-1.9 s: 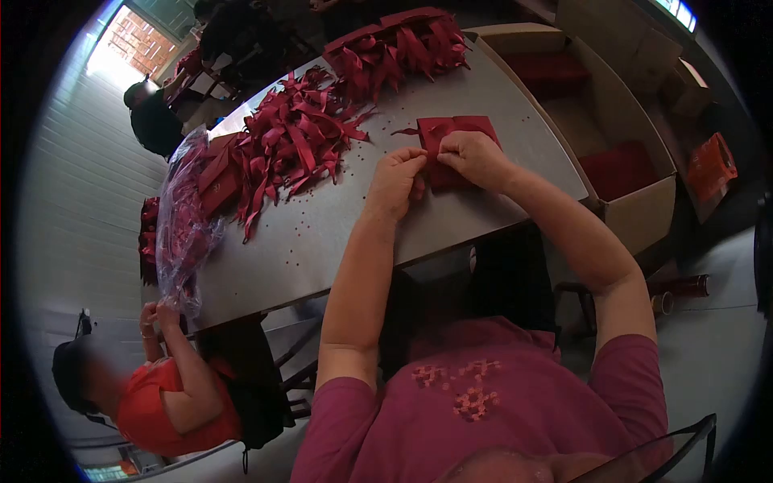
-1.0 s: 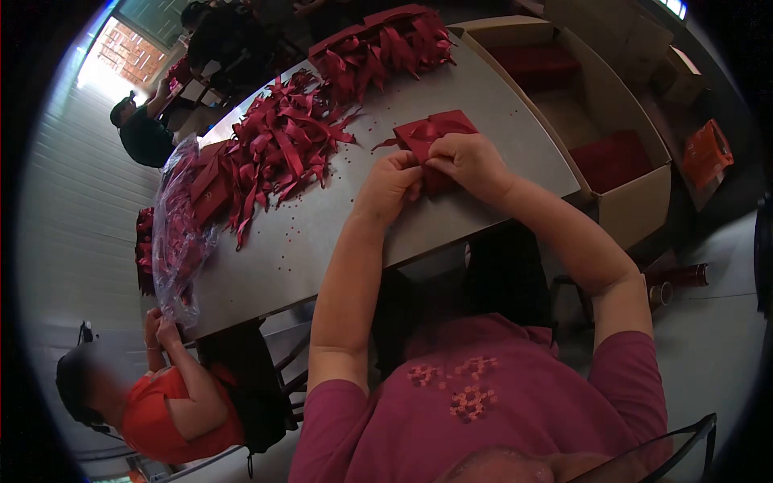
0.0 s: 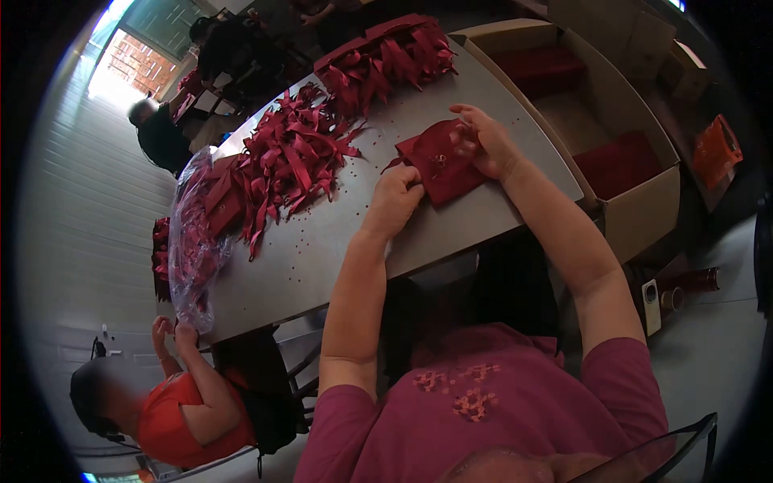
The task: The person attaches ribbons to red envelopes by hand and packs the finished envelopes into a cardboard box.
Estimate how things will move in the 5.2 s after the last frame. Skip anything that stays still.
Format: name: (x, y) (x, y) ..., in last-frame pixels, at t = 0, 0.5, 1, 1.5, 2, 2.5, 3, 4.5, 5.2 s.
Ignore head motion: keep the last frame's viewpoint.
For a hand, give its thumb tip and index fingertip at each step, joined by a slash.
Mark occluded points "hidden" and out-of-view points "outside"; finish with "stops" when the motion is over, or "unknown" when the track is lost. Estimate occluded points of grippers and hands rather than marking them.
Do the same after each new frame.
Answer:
red envelope with gold logo: (443, 162) (439, 164) (439, 164) (437, 164) (435, 173) (410, 170) (439, 168) (428, 168) (425, 179)
red satin ribbon: (430, 147) (420, 160) (419, 164) (412, 166) (391, 198) (365, 199) (363, 183) (390, 197) (385, 198)
red satin ribbon: hidden hidden hidden hidden hidden hidden hidden (352, 114) (484, 143)
left hand: (422, 187)/(421, 187) (394, 178)/(390, 176) (403, 183)/(397, 179) (390, 180)/(384, 180) (354, 213)/(350, 215) (340, 206)/(340, 205) (339, 195)/(342, 196) (392, 165)/(392, 158) (383, 159)/(384, 160)
right hand: (458, 119)/(451, 110) (447, 129)/(437, 115) (451, 124)/(439, 115) (454, 118)/(437, 116) (444, 121)/(431, 123) (442, 214)/(418, 190) (401, 111)/(391, 109) (359, 34)/(353, 34) (404, 160)/(400, 159)

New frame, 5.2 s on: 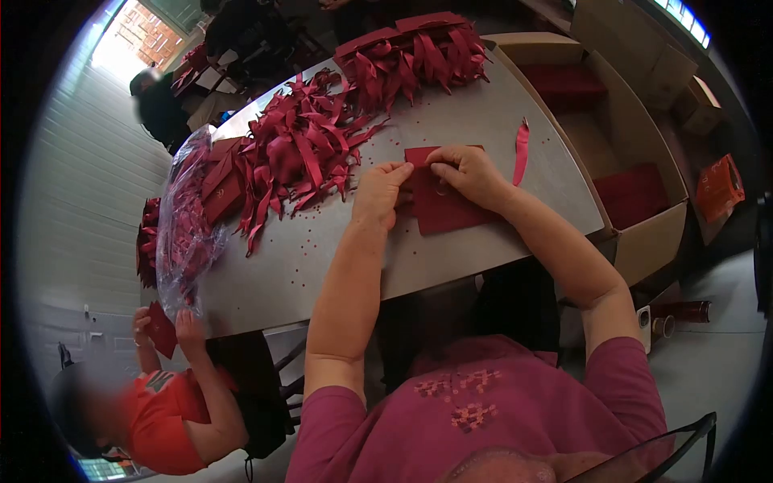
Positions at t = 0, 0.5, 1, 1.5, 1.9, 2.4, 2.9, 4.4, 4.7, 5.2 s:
red envelope with gold logo: (452, 191) (453, 188) (452, 185) (453, 184) (454, 183) (456, 183) (453, 185) (470, 194) stops
red satin ribbon: (407, 205) (409, 204) (411, 204) hidden hidden hidden hidden (417, 208) (403, 190) (380, 161)
red satin ribbon: (521, 163) (524, 163) (527, 163) (529, 163) (527, 172) (527, 172) (519, 171) (474, 174) (469, 176) (474, 156)
left hand: (410, 164)/(410, 165) (412, 160)/(411, 160) (415, 162)/(414, 156) (417, 160)/(417, 152) (418, 161)/(418, 153) (417, 159)/(417, 153) (416, 163)/(422, 161) (429, 177)/(432, 177) (426, 173)/(435, 173) (421, 183)/(418, 183)
right hand: (435, 168)/(430, 166) (441, 169)/(437, 165) (438, 171)/(436, 166) (439, 165)/(437, 162) (444, 157)/(447, 154) (439, 161)/(442, 156) (431, 164)/(432, 159) (481, 190)/(475, 171) (468, 174)/(479, 178) (489, 169)/(485, 164)

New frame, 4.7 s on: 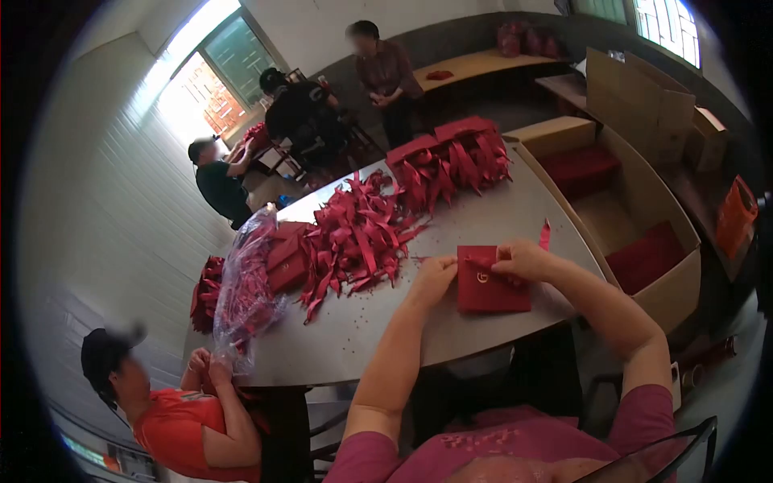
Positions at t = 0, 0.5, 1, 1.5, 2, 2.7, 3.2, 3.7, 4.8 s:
red envelope with gold logo: (492, 279) (493, 275) (485, 256) (487, 257) stops
red satin ribbon: (440, 278) (423, 255) hidden hidden hidden (414, 260) stops
red satin ribbon: (493, 266) (496, 249) (525, 229) (516, 225) (498, 221) (497, 245) stops
left hand: (459, 265)/(467, 264) (455, 273)/(453, 273) (448, 263)/(440, 266) (450, 263)/(440, 268) (452, 263)/(443, 267) (452, 265)/(444, 267) (451, 265)/(446, 264) stops
right hand: (491, 264)/(500, 266) (507, 258)/(505, 254) (577, 219)/(567, 218) (555, 198)/(565, 196) (559, 173)/(554, 166) (543, 203)/(540, 203) (537, 209)/(532, 209) (534, 212)/(531, 212) (530, 213)/(525, 215)

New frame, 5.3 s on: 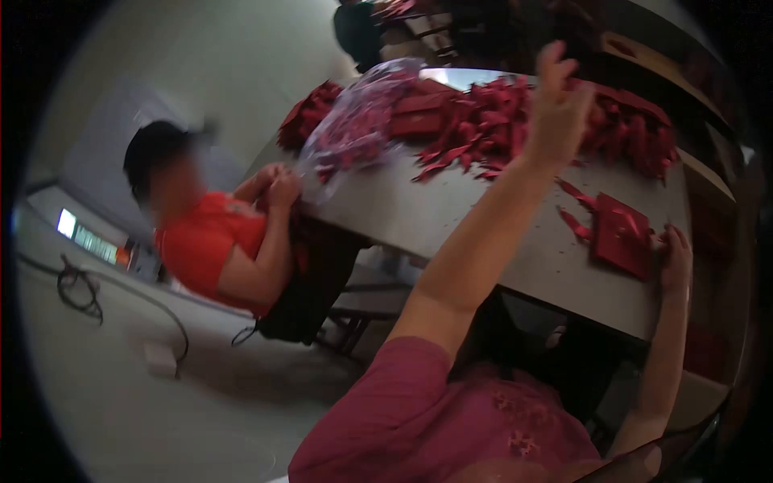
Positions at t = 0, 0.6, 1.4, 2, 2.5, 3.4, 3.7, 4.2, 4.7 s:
red satin ribbon: (576, 211) (576, 211) (576, 211) (609, 199) (600, 194) stops
red satin ribbon: (633, 225) (638, 225) (637, 229) (634, 225) (635, 226) (634, 226) (635, 225) (628, 218) (648, 228)
left hand: (587, 88)/(559, 49) (376, 155)/(360, 146) (612, 229)/(595, 217) (617, 227)/(625, 219) (615, 239)/(625, 220) (618, 240)/(623, 220) (613, 224)/(613, 216) (611, 228)/(613, 215) (607, 236)/(619, 221)
right hand: (670, 229)/(667, 224) (672, 230)/(669, 224) (669, 228)/(666, 225) (638, 235)/(635, 231) (638, 235)/(635, 230) (635, 236)/(632, 231) (635, 240)/(636, 235) (623, 241)/(625, 238) (619, 242)/(619, 236)

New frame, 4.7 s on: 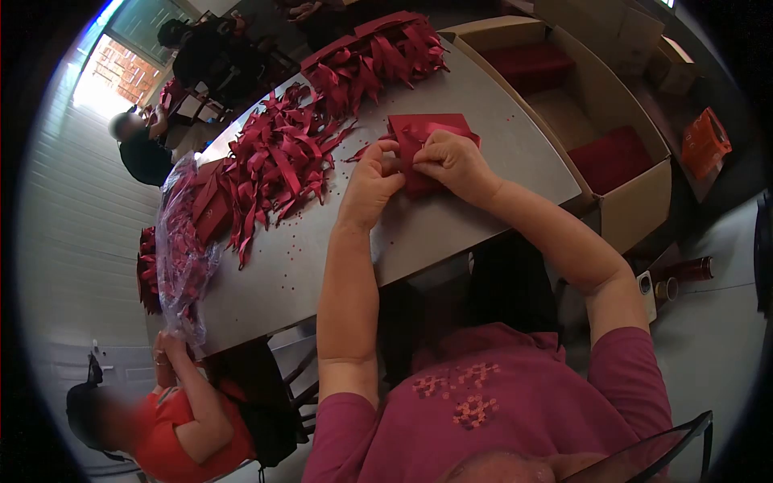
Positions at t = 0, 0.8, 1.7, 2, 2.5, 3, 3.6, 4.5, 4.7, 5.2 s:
red envelope with gold logo: (432, 151) (445, 163) (426, 167) (427, 165) (425, 165) (422, 169) (424, 171) (432, 159) (442, 135) outside
red satin ribbon: (362, 152) (381, 155) (377, 172) (382, 177) (379, 184) (379, 188) (372, 195) (373, 199) (378, 186) (351, 21)
red satin ribbon: (440, 129) (451, 132) (422, 142) (423, 146) (422, 148) (416, 164) (403, 171) (367, 179) (383, 170) (361, 16)
left hand: (403, 175)/(406, 151) (415, 178)/(419, 170) (369, 187)/(364, 184) (380, 165)/(380, 164) (385, 160)/(384, 162) (363, 184)/(362, 185) (352, 197)/(347, 197) (401, 147)/(397, 145) (397, 128)/(394, 125) (447, 170)/(421, 139)
right hand: (420, 169)/(416, 163) (457, 128)/(463, 128) (435, 135)/(429, 117) (441, 124)/(429, 116) (435, 141)/(421, 122) (442, 121)/(423, 123) (457, 107)/(430, 116) (405, 189)/(418, 141) (407, 178)/(411, 135) outside

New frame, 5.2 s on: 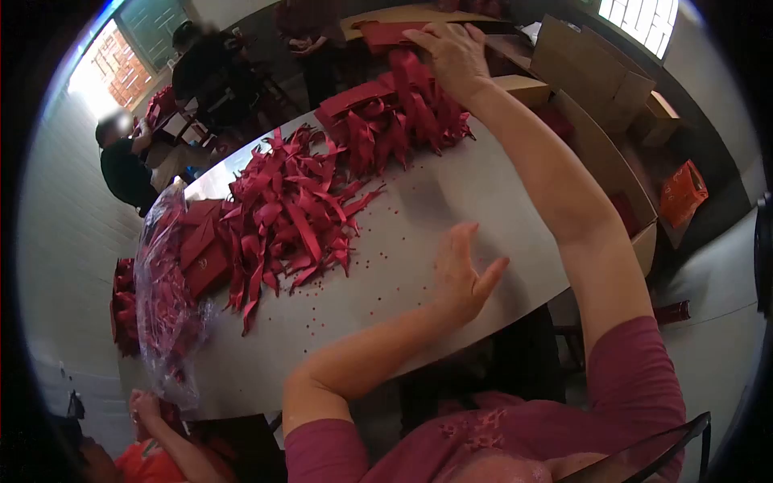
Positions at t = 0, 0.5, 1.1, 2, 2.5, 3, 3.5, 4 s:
red envelope with gold logo: (399, 36) (428, 84) stops
large open cardboard box: (586, 163) (586, 163) (586, 163) (603, 213) (576, 190) (550, 167) stops
left hand: (500, 260)/(476, 226) (513, 272)/(504, 243) (519, 282)/(511, 261) (518, 281)/(517, 255) (521, 293)/(506, 253) (523, 288)/(512, 250) stops
right hand: (422, 49)/(409, 33) (466, 192)/(467, 153) (580, 366)/(588, 357) (652, 327)/(641, 313) (605, 241)/(603, 238) (602, 161)/(600, 154) (496, 137)/(500, 121) (496, 137)/(511, 113)

